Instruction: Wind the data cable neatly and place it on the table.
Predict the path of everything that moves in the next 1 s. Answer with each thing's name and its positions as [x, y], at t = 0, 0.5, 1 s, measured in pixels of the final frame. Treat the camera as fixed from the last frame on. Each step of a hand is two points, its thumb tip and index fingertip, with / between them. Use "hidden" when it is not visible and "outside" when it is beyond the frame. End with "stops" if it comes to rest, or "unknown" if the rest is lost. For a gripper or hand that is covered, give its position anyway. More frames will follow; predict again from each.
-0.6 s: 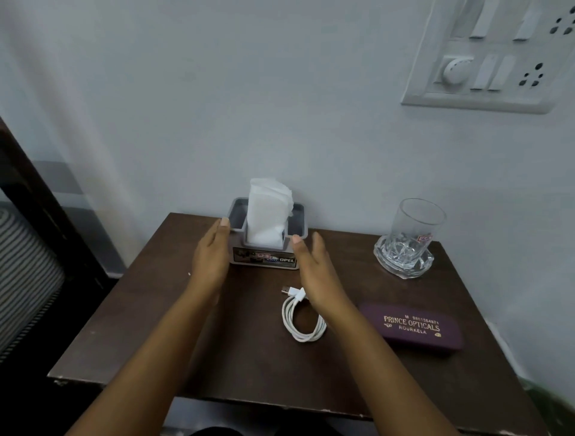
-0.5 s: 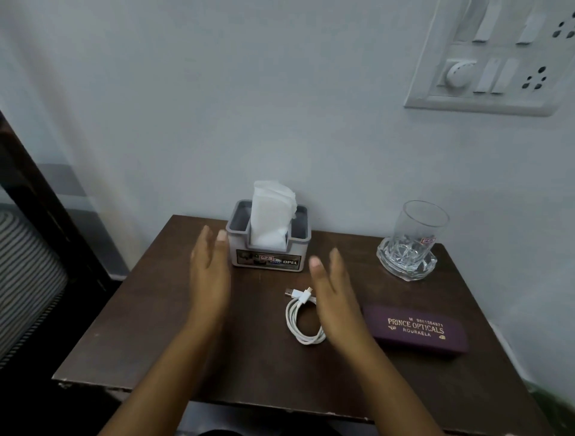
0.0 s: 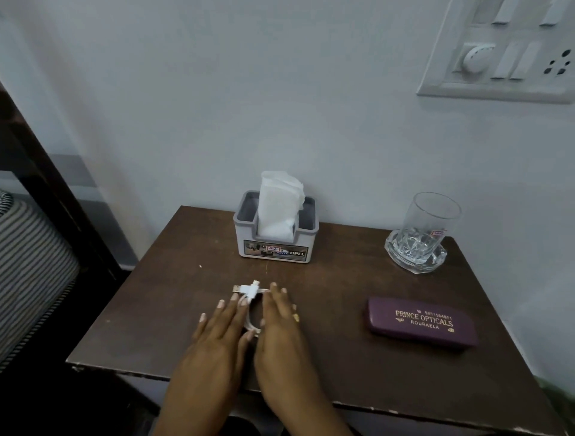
clear drinking glass: [427, 227] [427, 227] [396, 230]
faceted glass coaster: [415, 258] [415, 258] [389, 262]
left hand: [252, 323]/[246, 310] [392, 257]/[383, 230] [363, 251]/[360, 232]
right hand: [269, 315]/[267, 276] [452, 258]/[458, 243] [412, 259]/[405, 244]

